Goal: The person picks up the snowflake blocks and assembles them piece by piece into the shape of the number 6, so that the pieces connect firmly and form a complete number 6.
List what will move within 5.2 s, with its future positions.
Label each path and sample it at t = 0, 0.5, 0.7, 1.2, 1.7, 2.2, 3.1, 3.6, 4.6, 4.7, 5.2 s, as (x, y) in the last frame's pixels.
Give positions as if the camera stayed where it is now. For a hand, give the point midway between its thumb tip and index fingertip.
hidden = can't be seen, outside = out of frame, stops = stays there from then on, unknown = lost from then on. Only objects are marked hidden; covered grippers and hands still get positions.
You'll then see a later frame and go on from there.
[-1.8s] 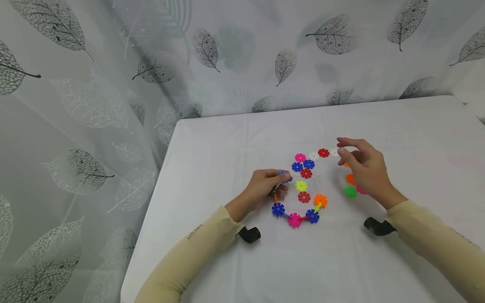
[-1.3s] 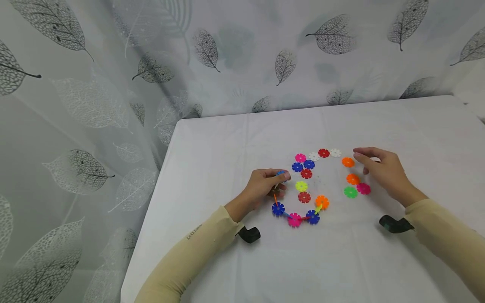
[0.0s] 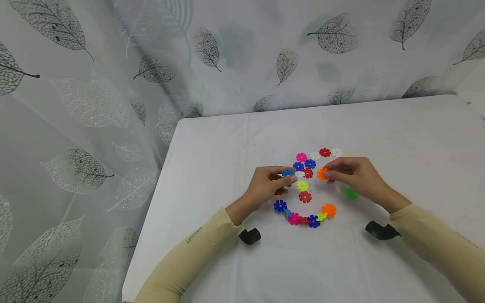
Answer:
orange snowflake block: (324, 174) (313, 174) (311, 175) (309, 175) (308, 175) (308, 175) (302, 176) (296, 176) (290, 172) stops
right hand: (327, 173) (319, 173) (317, 173) (314, 175) (314, 177) (315, 177) (310, 173) (331, 162) (355, 191) (354, 194) (351, 195)

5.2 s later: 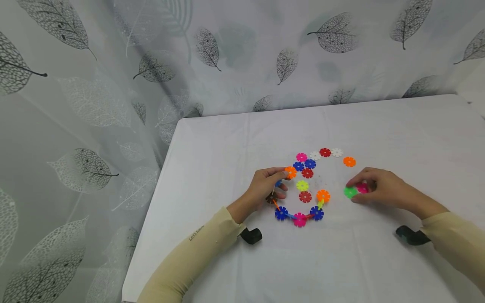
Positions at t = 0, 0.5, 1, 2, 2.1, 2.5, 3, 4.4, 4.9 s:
orange snowflake block: (290, 173) (292, 173) (295, 172) (299, 174) (299, 174) (301, 175) (301, 176) (284, 177) (282, 176)
green snowflake block: (351, 191) (348, 189) (346, 183) (311, 177) (310, 177) (309, 179) hidden (294, 173) (293, 173)
left hand: (291, 172) (292, 172) (295, 172) (298, 172) (298, 172) (300, 172) (302, 173) (289, 176) (290, 180)
right hand: (351, 194) (346, 191) (346, 184) (315, 181) (314, 181) (313, 183) (310, 183) (379, 153) (374, 177)

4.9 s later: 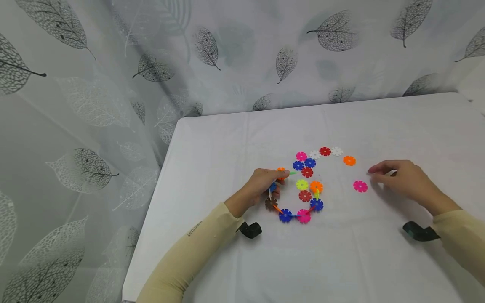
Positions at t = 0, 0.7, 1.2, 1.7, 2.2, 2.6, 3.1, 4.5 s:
pink snowflake block: (360, 186) (360, 186) (346, 184) (323, 173) (311, 172) (310, 173) (309, 171) (299, 169)
left hand: (290, 179) (291, 179) (295, 174) (297, 173) (298, 173) (298, 174) (298, 172) (297, 168)
right hand: (374, 176) (361, 187) (349, 182) (328, 172) (316, 171) (314, 172) (313, 173) (355, 140)

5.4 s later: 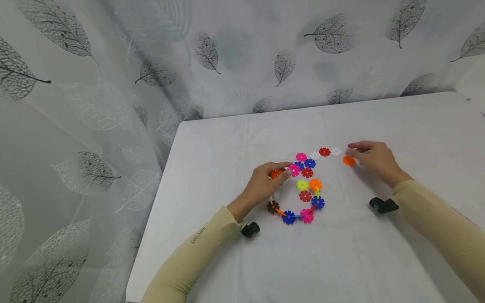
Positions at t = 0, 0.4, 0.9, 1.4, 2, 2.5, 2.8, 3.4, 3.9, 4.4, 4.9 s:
multicolored snowflake block chain: (289, 217) (289, 217) (288, 217) (289, 218) (289, 217) (290, 217) (290, 217) (290, 217) (299, 221) (301, 222) (304, 223)
orange snowflake block: (276, 174) (276, 174) (276, 174) (277, 175) (274, 174) (274, 181) (274, 181) (275, 182) (279, 185) (280, 188) (281, 189)
white snowflake block: (336, 151) (336, 151) (336, 153) (334, 155) (308, 167) (300, 170) (299, 170) (299, 172) (301, 173) stops
right hand: (349, 149) (342, 151) (340, 155) (339, 155) (314, 169) (307, 172) (306, 174) (306, 176) (308, 177) stops

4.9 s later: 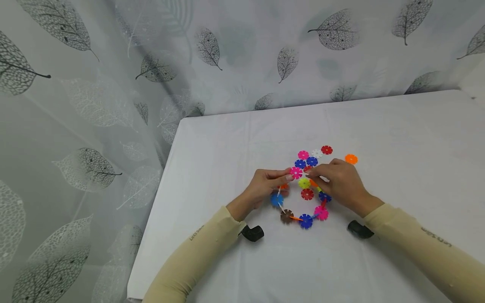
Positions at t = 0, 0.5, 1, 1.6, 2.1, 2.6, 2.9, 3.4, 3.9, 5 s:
left hand: (294, 175) (293, 173) (293, 171) (294, 173) (294, 175) (295, 176) (297, 176) (302, 179) (303, 181) (292, 190)
right hand: (312, 178) (309, 175) (320, 180) (320, 184) (315, 181) (315, 180) (315, 181) (315, 180) (315, 180) (321, 179)

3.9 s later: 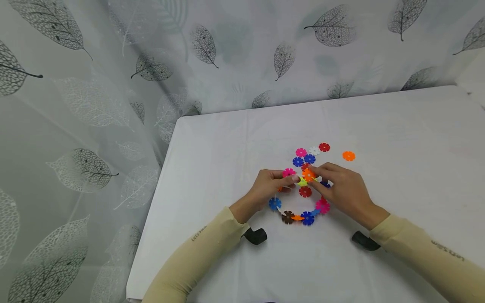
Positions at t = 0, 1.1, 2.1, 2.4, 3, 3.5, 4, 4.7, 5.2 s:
multicolored snowflake block chain: (308, 218) (312, 218) (304, 226) (304, 226) (302, 225) (303, 219) (304, 213) (306, 209) (307, 207)
orange snowflake block: (282, 189) (283, 183) (282, 185) (281, 185) (279, 185) (277, 183) (276, 178) stops
pink snowflake block: (289, 173) (296, 172) (298, 178) (297, 178) (296, 177) (293, 172) (291, 168) (291, 165) (293, 164)
orange snowflake block: (349, 156) (349, 156) (349, 156) (349, 156) (349, 156) (347, 156) (348, 156) (326, 146) (298, 151)
left hand: (300, 179) (289, 188) (286, 192) (285, 192) (282, 193) (281, 191) (281, 187) (282, 184) (283, 183)
right hand: (313, 177) (318, 177) (320, 185) (323, 177) (359, 138) (352, 152) (351, 157) (329, 143) (302, 150)

